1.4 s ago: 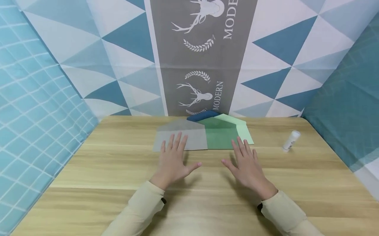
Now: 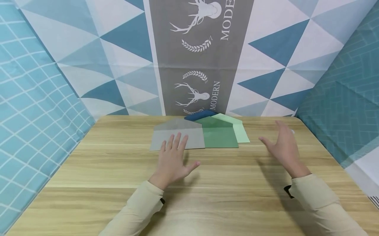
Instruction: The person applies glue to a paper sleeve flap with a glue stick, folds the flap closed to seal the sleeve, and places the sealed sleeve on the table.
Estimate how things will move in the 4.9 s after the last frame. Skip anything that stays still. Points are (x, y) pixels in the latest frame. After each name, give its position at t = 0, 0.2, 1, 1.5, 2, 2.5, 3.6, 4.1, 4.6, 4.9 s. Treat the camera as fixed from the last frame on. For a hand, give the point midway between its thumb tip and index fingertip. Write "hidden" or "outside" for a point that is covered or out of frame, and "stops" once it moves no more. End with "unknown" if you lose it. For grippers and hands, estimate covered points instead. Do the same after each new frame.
white glue stick: (285, 140) (285, 140) (285, 141) (277, 137) (248, 134) (234, 144) (218, 156) (219, 157) (219, 154) (223, 155)
translucent glue stick cap: (290, 133) (290, 133) (289, 134) (281, 128) (246, 126) (220, 139) (203, 155) (199, 156) (190, 153) (175, 153)
right hand: (268, 129) (281, 126) (285, 143) (275, 139) (247, 139) (232, 147) (214, 159) (216, 160) (217, 159) (220, 159)

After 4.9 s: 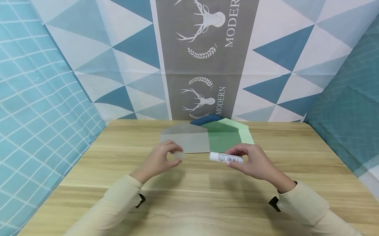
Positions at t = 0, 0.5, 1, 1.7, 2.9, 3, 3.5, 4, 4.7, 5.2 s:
white glue stick: (226, 158) (228, 159) (230, 160) (230, 160) (228, 161) (228, 161) (228, 161) (225, 161) (218, 160) (216, 162)
translucent glue stick cap: (179, 155) (145, 160) (144, 161) (140, 160) (151, 166) (151, 166) (152, 166) (151, 167) stops
left hand: (178, 157) (144, 160) (142, 164) (139, 166) (148, 169) (148, 170) (151, 168) (193, 161) (213, 164) (213, 168)
right hand: (224, 162) (226, 163) (227, 164) (227, 164) (226, 166) (226, 166) (226, 166) (221, 165) (215, 163) (213, 163)

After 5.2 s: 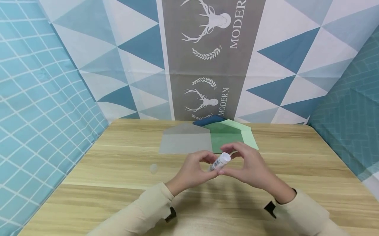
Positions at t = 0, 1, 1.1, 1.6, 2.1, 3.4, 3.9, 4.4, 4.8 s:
white glue stick: (220, 163) (218, 168) (218, 165) (217, 170) (217, 164) (215, 172) (214, 170) (211, 169) (211, 173)
left hand: (217, 169) (215, 174) (216, 172) (214, 176) (216, 169) (214, 178) (212, 177) (210, 174) (209, 179)

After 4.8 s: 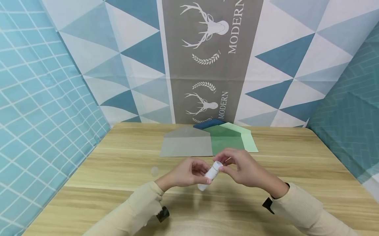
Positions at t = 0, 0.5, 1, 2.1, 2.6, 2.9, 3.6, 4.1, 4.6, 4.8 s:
white glue stick: (211, 174) (212, 172) (212, 173) (216, 168) (216, 166) (218, 159) (227, 150) (231, 151) stops
left hand: (208, 181) (210, 178) (210, 180) (213, 176) (211, 173) (211, 167) (165, 127) (163, 134) (164, 130) (168, 130)
right hand: (214, 168) (215, 166) (216, 167) (213, 168) (214, 164) (214, 161) (225, 151) (227, 151) (229, 150) (230, 151)

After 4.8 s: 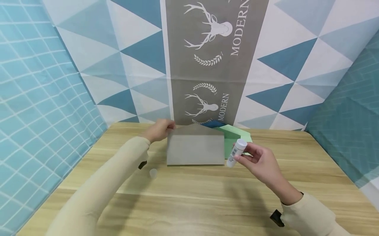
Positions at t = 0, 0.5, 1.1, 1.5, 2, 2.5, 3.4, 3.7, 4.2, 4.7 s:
white glue stick: (236, 153) (238, 163) (228, 179) (221, 185) (219, 183) (214, 190) (211, 190) (213, 189) (220, 188) (232, 185)
gray paper envelope: (196, 146) (214, 187) (216, 201) stops
left hand: (169, 131) (182, 163) (184, 181) (185, 187) (180, 185) stops
right hand: (233, 153) (235, 164) (223, 182) (217, 189) (215, 188) (210, 194) (205, 193) (207, 193) (214, 192) (225, 187)

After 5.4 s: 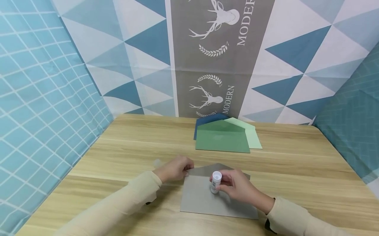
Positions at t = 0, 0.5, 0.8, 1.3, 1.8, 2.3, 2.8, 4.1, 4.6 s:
white glue stick: (216, 182) (226, 183) (225, 182) (216, 181) (227, 181) (221, 179) (218, 181) (212, 179) (221, 179)
right hand: (210, 187) (220, 188) (219, 185) (210, 186) (222, 185) (216, 184) (213, 186) (208, 184) (216, 184)

